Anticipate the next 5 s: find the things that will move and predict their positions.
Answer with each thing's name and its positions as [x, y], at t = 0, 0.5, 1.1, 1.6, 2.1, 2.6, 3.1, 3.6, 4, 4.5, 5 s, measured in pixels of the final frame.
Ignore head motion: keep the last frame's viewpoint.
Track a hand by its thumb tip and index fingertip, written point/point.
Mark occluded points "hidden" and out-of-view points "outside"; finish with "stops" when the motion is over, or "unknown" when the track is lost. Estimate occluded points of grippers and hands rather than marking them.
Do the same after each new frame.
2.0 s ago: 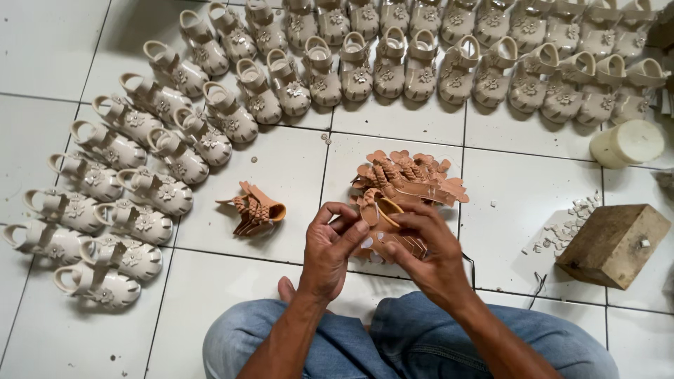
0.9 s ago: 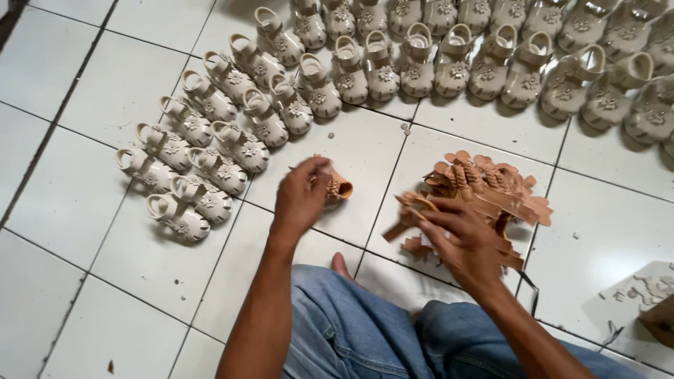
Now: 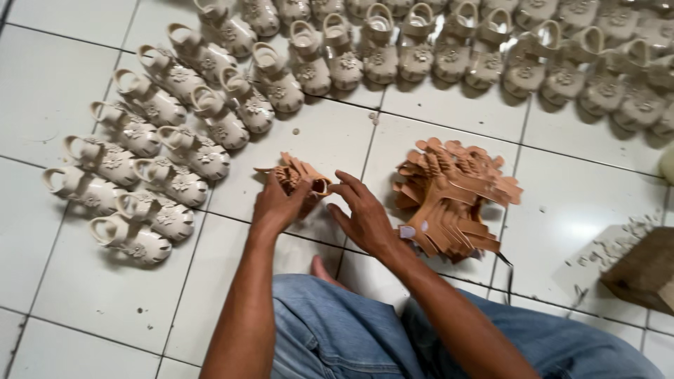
tan leather sandal upper: [319, 192] [320, 204] [326, 197] [330, 183] [313, 186] [302, 177] [309, 182] [302, 188] stops
tan leather sandal upper: hidden hidden hidden hidden hidden hidden [453, 199] [442, 199] [431, 181] [433, 195] [459, 235]
left hand: [312, 182]/[276, 172] [298, 177]/[259, 154] [310, 184]/[280, 169] [312, 185]/[292, 175] [297, 167]/[294, 178] [320, 171]/[295, 175] [318, 173]/[268, 166] [372, 183]/[351, 158] [417, 218]/[405, 189] [416, 209]/[416, 209] [426, 241]/[436, 234]
right hand: [333, 208]/[334, 192] [432, 180]/[436, 167] [334, 206]/[342, 174] [329, 196]/[340, 169] [313, 201]/[322, 165] [305, 199]/[309, 160] [305, 210]/[321, 155] [424, 177]/[437, 161] [431, 175]/[439, 155] [446, 177]/[445, 167] [524, 185]/[505, 194]

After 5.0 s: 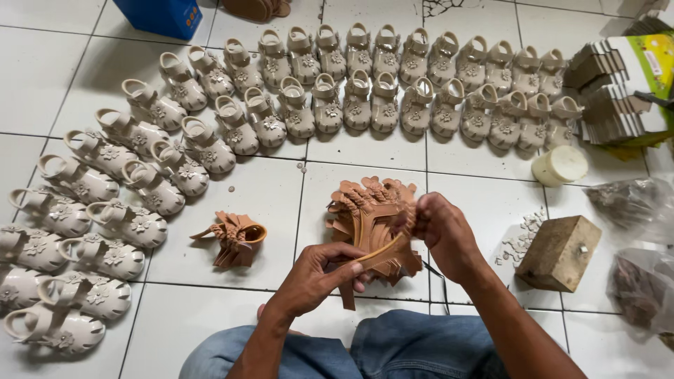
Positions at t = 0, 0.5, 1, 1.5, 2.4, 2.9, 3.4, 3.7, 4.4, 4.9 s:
tan leather sandal upper: [381, 255] [377, 227] [361, 233] [364, 232] [360, 227] [353, 226] [242, 235] [248, 235] [242, 234] [240, 238]
left hand: [359, 267]/[368, 259] [335, 235]/[336, 223] [345, 224]/[358, 223] [362, 231]/[365, 244] [350, 233]/[350, 223] [335, 232]/[332, 226] [229, 217]/[215, 227] [232, 212]/[236, 222] [212, 212]/[211, 224] [198, 215]/[190, 221]
right hand: [428, 204]/[417, 213] [416, 211]/[420, 198] [395, 236]/[394, 222] [386, 257]/[383, 245] [387, 246]/[390, 229] [377, 240]/[378, 230] [270, 242]/[265, 230] [277, 243]/[267, 214] [265, 254]/[262, 211] [268, 267]/[274, 222]

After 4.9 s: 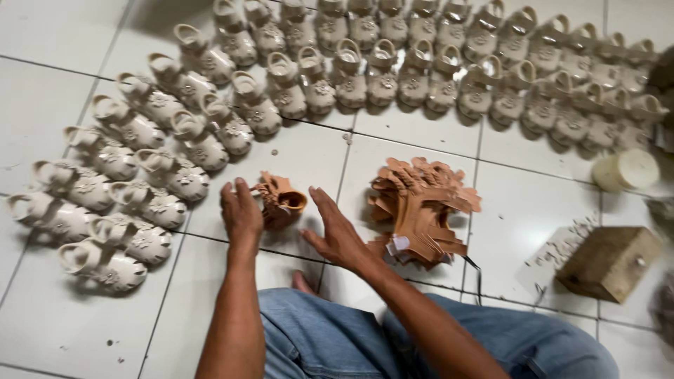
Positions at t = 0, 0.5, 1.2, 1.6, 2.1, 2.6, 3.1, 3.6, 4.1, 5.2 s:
tan leather sandal upper: [416, 205] [409, 209] [457, 203] [436, 209] [426, 215] [426, 213] [420, 217] [425, 208] [385, 228] [283, 198]
left hand: [240, 175]/[228, 179] [320, 189]/[307, 171] [430, 239]/[428, 217] [382, 199]/[412, 200] [407, 217]/[412, 226] [407, 217]/[415, 230] [401, 219]/[408, 213] [393, 224]/[382, 200] [316, 190]/[312, 173] [278, 194]/[266, 182]
right hand: [303, 235]/[312, 191] [408, 182]/[409, 170] [495, 193]/[505, 180] [455, 214]/[463, 204] [439, 241]/[443, 226] [427, 247]/[425, 234] [419, 244]/[419, 228] [407, 232]/[404, 224] [397, 234]/[396, 222] [386, 202]/[387, 197]

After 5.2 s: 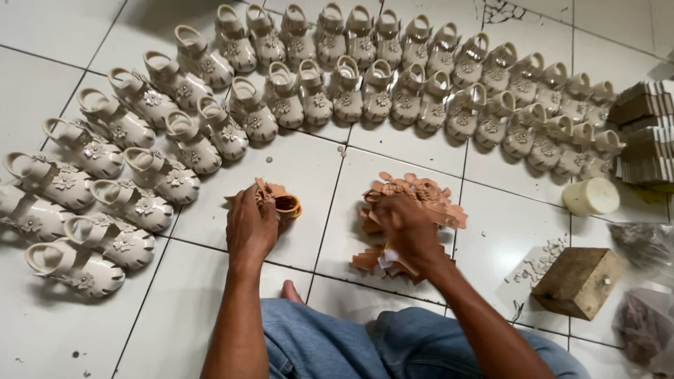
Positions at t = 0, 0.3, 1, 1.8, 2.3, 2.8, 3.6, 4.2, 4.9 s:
tan leather sandal upper: [398, 223] [394, 223] [430, 234] [410, 238] [409, 231] [406, 230] [411, 220] [405, 230] [273, 203]
left hand: [270, 202]/[257, 189] [293, 201]/[279, 182] [396, 238]/[397, 226] [393, 220]/[401, 224] [404, 224]/[403, 222] [399, 218]/[401, 220] [382, 226]/[373, 213] [396, 234]/[390, 211] [259, 188]/[253, 179]
right hand: [377, 214]/[378, 210] [398, 199]/[406, 188] [484, 207]/[485, 204] [435, 238]/[433, 226] [413, 261]/[417, 247] [411, 257]/[411, 244] [398, 245]/[404, 226] [408, 250]/[406, 238] [292, 207]/[288, 197]

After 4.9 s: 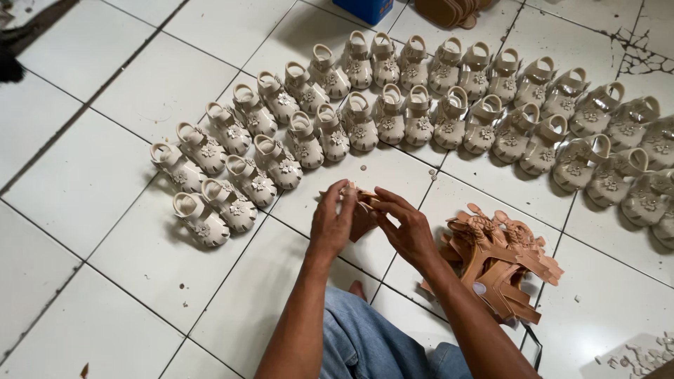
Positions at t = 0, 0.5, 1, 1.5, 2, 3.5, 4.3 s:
tan leather sandal upper: hidden hidden [486, 260] [486, 260] [473, 255] [482, 257] [488, 264]
left hand: [351, 191]/[345, 182] [362, 211]/[353, 193] [346, 201]/[340, 183] [338, 193]/[323, 177] [443, 241]/[442, 226] [460, 245]/[473, 251] [478, 262]/[481, 258]
right hand: [374, 216]/[373, 205] [372, 230]/[371, 216] [368, 212]/[371, 195] [382, 224]/[391, 202] [476, 251]/[472, 234] [501, 283]/[503, 274] [488, 290]/[494, 277]

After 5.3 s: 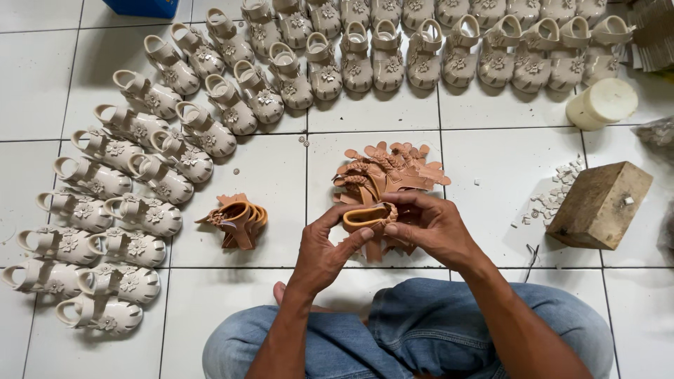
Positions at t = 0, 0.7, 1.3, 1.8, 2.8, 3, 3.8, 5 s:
tan leather sandal upper: [370, 221] [366, 213] [367, 185] [242, 214] [231, 219] stops
tan leather sandal upper: hidden hidden hidden hidden [398, 192] [377, 197] [409, 196] [370, 208]
left hand: [373, 235]/[370, 210] [348, 215]/[354, 210] [378, 227]/[373, 220] [413, 240]/[411, 230] [368, 226]/[360, 220] [358, 221]/[351, 210] [399, 237]/[410, 228] [361, 209]/[368, 210]
right hand: [391, 229]/[384, 197] [388, 226]/[383, 209] [392, 189]/[387, 178] [268, 195]/[258, 189] [423, 156]/[422, 157] [388, 166]/[397, 148] [452, 173]/[460, 164] [388, 223]/[383, 212]

